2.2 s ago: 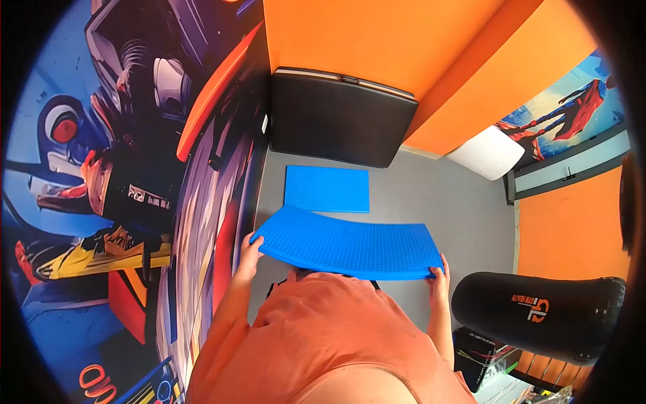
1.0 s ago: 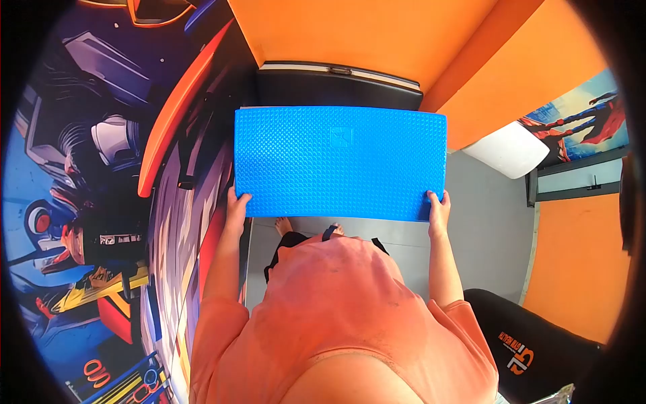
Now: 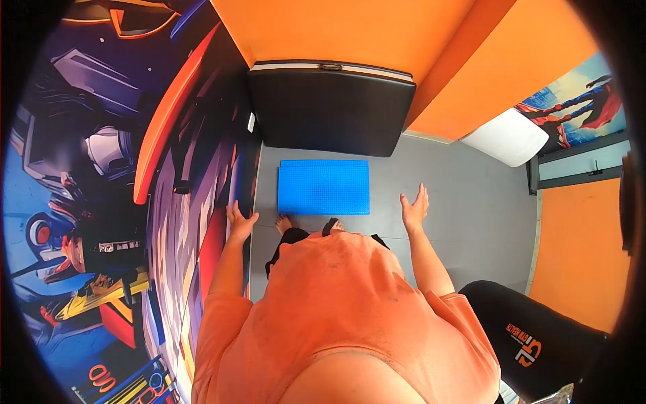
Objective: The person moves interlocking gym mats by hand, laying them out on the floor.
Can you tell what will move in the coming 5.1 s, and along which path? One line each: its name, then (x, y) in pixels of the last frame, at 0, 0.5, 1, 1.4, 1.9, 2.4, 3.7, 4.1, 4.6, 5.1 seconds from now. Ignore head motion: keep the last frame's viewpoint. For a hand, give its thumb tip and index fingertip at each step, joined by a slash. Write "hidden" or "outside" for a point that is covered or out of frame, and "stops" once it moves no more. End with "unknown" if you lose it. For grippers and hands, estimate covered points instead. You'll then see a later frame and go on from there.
left hand: (258, 215)/(233, 200) (266, 206)/(254, 195) (266, 178)/(267, 176) (325, 160)/(330, 154) (367, 292)/(379, 292) outside outside outside outside outside
right hand: (401, 196)/(423, 184) (409, 207)/(429, 199) (410, 261)/(417, 260) (382, 316)/(390, 319) (319, 393)/(321, 395) outside unknown

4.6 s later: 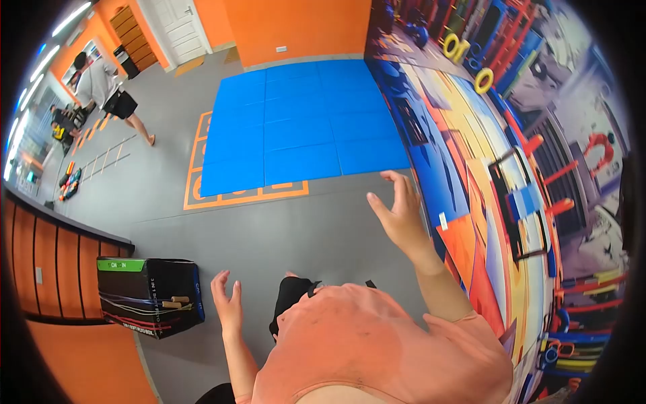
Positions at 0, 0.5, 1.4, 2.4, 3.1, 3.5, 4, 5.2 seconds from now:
blue folding gym mat: (298, 119) (298, 119) (298, 119) (298, 133) (297, 129) (299, 127) (296, 119) (301, 151)
left hand: (237, 284)/(228, 274) (209, 164)/(205, 155) (277, 166)/(269, 159) (272, 167)/(264, 165) (273, 166)/(264, 163) (273, 165)/(265, 163) (269, 169)/(265, 173) (262, 192)/(260, 183)
right hand: (371, 198)/(385, 175) (327, 114)/(339, 103) (320, 155)/(321, 146) (327, 156)/(334, 150) (326, 155)/(335, 150) (328, 156)/(335, 150) (327, 168)/(339, 167) (350, 184)/(349, 176)

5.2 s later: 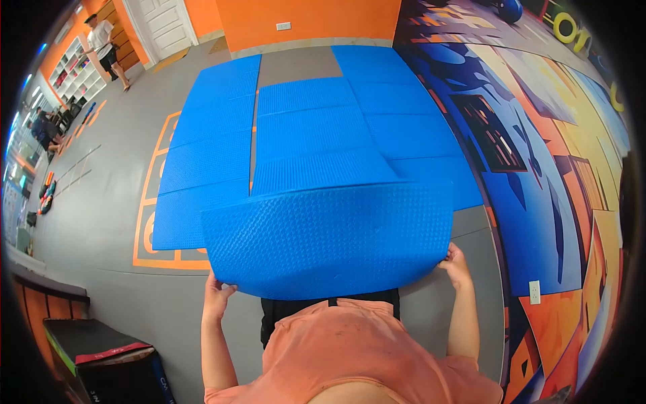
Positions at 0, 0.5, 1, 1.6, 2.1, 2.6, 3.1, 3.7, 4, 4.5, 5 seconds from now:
blue folding gym mat: (318, 177) (317, 184) (318, 205) (315, 213) (318, 243) (324, 283) (321, 250) (319, 223) (319, 203) (328, 198) (328, 189)
left hand: (236, 288)/(229, 266) (232, 236)/(229, 222) (226, 245)/(218, 245) (243, 261)/(241, 257) (225, 296)/(208, 272) (201, 274)/(197, 259) (226, 260)/(219, 255) (232, 238)/(229, 236) (257, 239)/(245, 228) (290, 242)/(273, 229) (318, 250)/(309, 242)
right hand: (438, 265)/(437, 248) (417, 201)/(426, 184) (431, 209)/(432, 206) (402, 237)/(401, 234) (435, 263)/(445, 237) (471, 242)/(462, 219) (419, 234)/(426, 221) (408, 221)/(411, 212) (383, 218)/(396, 202) (390, 215)/(404, 215) (378, 221)/(388, 219)

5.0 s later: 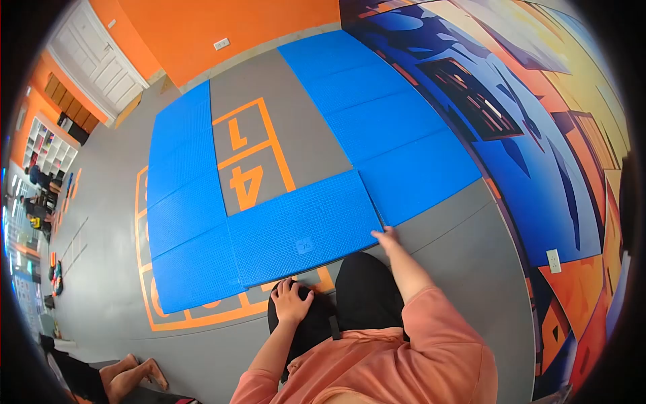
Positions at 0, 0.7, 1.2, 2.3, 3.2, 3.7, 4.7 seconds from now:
blue folding gym mat: (303, 228) (302, 264) stops
blue folding gym mat: (376, 113) (370, 110) (373, 110) (415, 251) (387, 251) (362, 221) (424, 272)
left hand: (311, 294)/(300, 286) (310, 290)/(301, 287) (312, 294)/(298, 289) (368, 254)/(370, 249) (374, 309)/(396, 322) (339, 272)/(340, 274) (386, 313)/(387, 313)
right hand: (371, 234)/(382, 226) (400, 204)/(397, 204) (416, 179)/(411, 169) (509, 335)/(501, 327) (445, 288)/(439, 274) (407, 261)/(415, 261) (438, 271)/(423, 264)

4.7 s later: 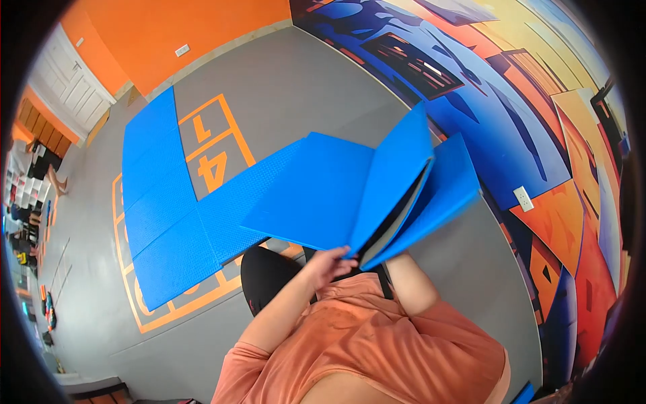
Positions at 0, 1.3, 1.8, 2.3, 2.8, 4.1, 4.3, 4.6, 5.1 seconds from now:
blue folding gym mat: (373, 197) (365, 149) (380, 151) (377, 147) (371, 142) stops
blue folding gym mat: (161, 192) (161, 192) (161, 192) (161, 192) (161, 192) (154, 194) (149, 191) (157, 230) (188, 249)
left hand: (347, 245)/(349, 248) (286, 250)/(283, 243) (257, 326)/(252, 322) (261, 349)/(265, 348) (261, 359)/(265, 359) (168, 254)/(168, 252) (146, 255)/(145, 250) (185, 313)/(182, 301) (259, 362)/(260, 350)
right hand: (394, 207)/(379, 202) (393, 159)/(387, 157) (348, 188)/(364, 188) (343, 187)/(353, 178) (339, 190)/(353, 178) (298, 251)/(296, 238) (298, 252)/(296, 239) (275, 249)/(281, 232) (182, 243)/(180, 242)

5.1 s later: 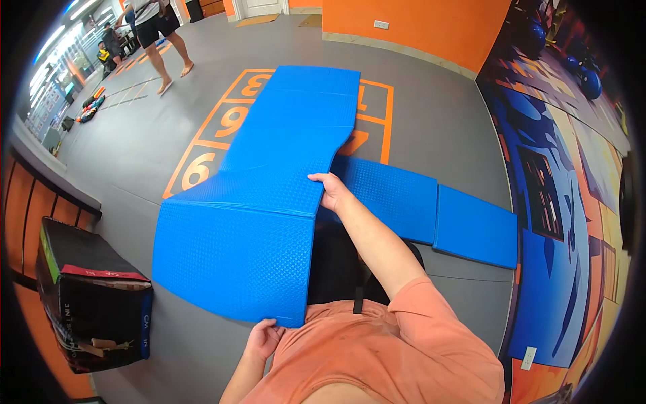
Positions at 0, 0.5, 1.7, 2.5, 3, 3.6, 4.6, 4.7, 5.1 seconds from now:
blue folding gym mat: (278, 177) (266, 194) (283, 191) (288, 200) (286, 257) (285, 254) (307, 213) (293, 199) (255, 182)
left hand: (273, 319)/(279, 309) (216, 260)/(247, 245) (239, 249)/(241, 254) (264, 263)/(285, 259) (265, 249)/(285, 236) (248, 252)/(270, 237) (287, 227)/(291, 223) (269, 216)/(273, 212) (236, 196)/(241, 216)
right hand: (308, 174)/(301, 171) (293, 231)/(285, 197) (357, 198)/(355, 197) (341, 244)/(332, 217) (358, 297)/(355, 290) (340, 281)/(346, 267) (370, 241)/(374, 233) (377, 260)/(387, 240) (440, 328)/(445, 325)

